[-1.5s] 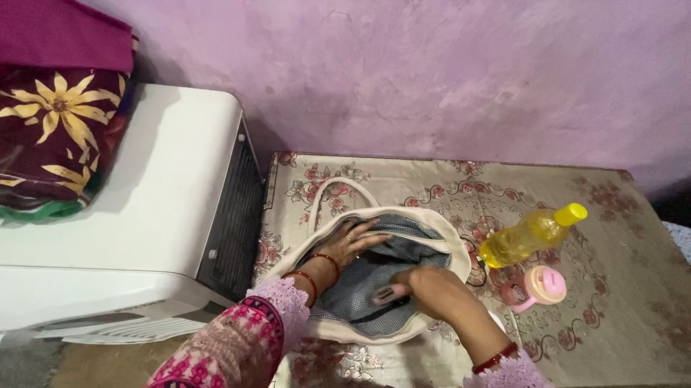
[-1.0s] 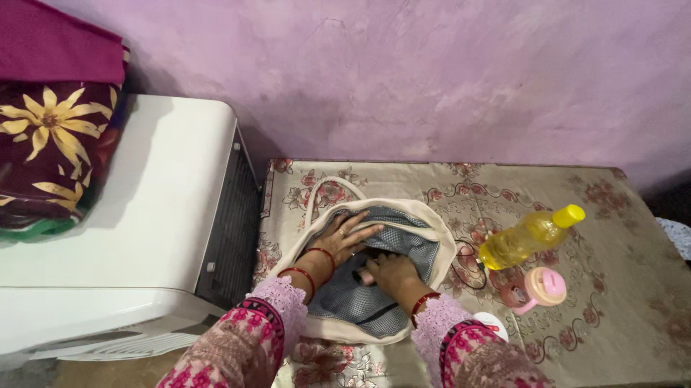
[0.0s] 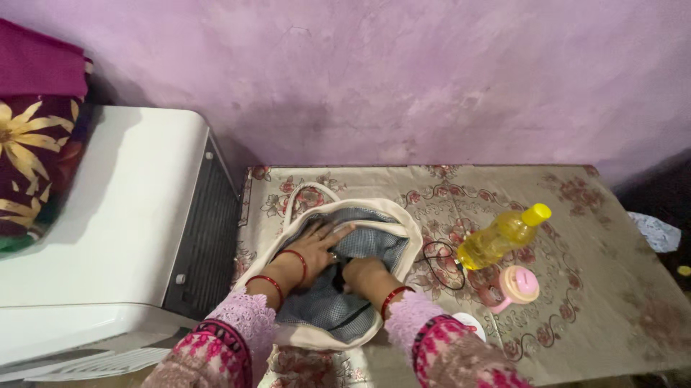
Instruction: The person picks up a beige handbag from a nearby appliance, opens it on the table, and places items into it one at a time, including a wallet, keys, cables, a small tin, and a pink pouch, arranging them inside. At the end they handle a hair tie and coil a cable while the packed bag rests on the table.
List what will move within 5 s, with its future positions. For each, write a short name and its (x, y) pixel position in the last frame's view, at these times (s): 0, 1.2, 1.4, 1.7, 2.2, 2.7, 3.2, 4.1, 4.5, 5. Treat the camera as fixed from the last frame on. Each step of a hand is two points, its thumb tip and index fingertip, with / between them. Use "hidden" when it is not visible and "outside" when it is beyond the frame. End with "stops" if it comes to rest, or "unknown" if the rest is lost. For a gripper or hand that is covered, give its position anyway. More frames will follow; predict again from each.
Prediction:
beige handbag: (335, 273) (336, 277) (340, 278) (341, 275) (336, 279) (337, 275) (337, 292) (339, 322) stops
pinkish-brown wallet: hidden (333, 227) (329, 239) (332, 308) (320, 290) (308, 273) hidden hidden hidden hidden
round white cream jar: (468, 329) (468, 329) (468, 329) (468, 329) (468, 329) (468, 329) (468, 329) (486, 342) (491, 298) (462, 304)
left hand: (310, 271)/(335, 260) (302, 268)/(308, 259) (276, 251)/(292, 241) (288, 225)/(304, 212) (279, 231)/(310, 215) (293, 222)/(303, 215) (380, 242)/(383, 238) (481, 317)/(488, 295) (482, 292)/(462, 277) (420, 280)/(416, 271)
right hand: (350, 293)/(354, 280) (338, 241)/(333, 220) (342, 253)/(328, 231) (348, 300)/(333, 301) (304, 270)/(303, 264) (321, 279)/(311, 261) (486, 268)/(475, 251) (470, 356)/(469, 309) (478, 320)/(492, 266) (452, 305)/(442, 282)

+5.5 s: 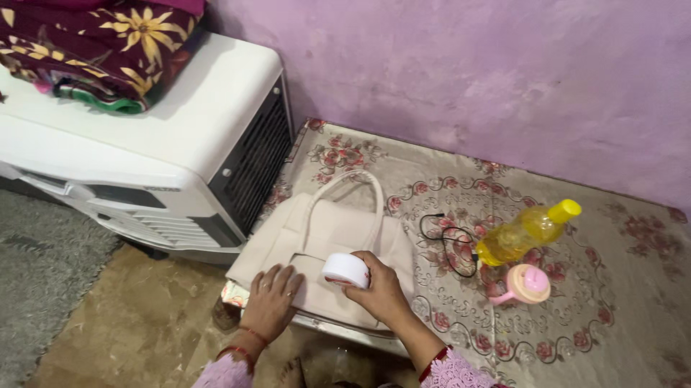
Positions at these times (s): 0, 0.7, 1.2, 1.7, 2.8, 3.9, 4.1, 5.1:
beige handbag: (324, 262) (320, 245) (335, 233) (341, 226) (346, 215) (333, 235) (335, 248) (337, 250)
round white cream jar: (345, 271) (333, 257) (359, 205) (322, 207) (317, 209) hidden hidden hidden
black cable: (453, 246) (453, 246) (453, 246) (453, 246) (453, 246) (453, 246) (453, 246) (439, 241)
left hand: (293, 309)/(301, 273) (312, 197)/(316, 186) (272, 216)/(286, 197) (277, 196)/(301, 162) (280, 189)/(294, 150) (360, 216)/(369, 191) (387, 230)/(399, 222) (433, 261)/(414, 233)
right hand: (345, 289)/(350, 259) (334, 272)/(344, 249) (357, 206)/(369, 196) (328, 201)/(326, 204) (328, 224)/(339, 213) (409, 262)/(418, 236) (438, 264)/(432, 253) (443, 260)/(447, 260)

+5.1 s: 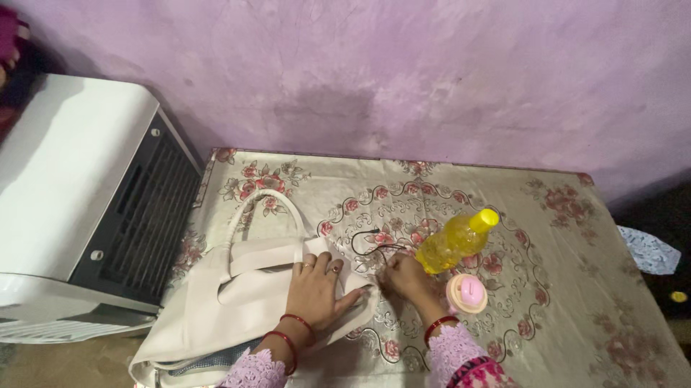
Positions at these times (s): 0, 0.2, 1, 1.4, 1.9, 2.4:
black cable: (378, 249) (373, 246) (334, 204) (328, 215) (332, 220) (310, 241)
left hand: (361, 292)/(338, 263) (372, 286)/(351, 249) (318, 223)/(326, 211) (294, 226)/(294, 228) (304, 261)/(314, 255) (299, 238)/(302, 235)
right hand: (385, 268)/(390, 267) (393, 231)/(392, 233) (331, 187)/(315, 173) (318, 213)/(319, 227) (304, 215)/(295, 222) (323, 222)/(317, 264)

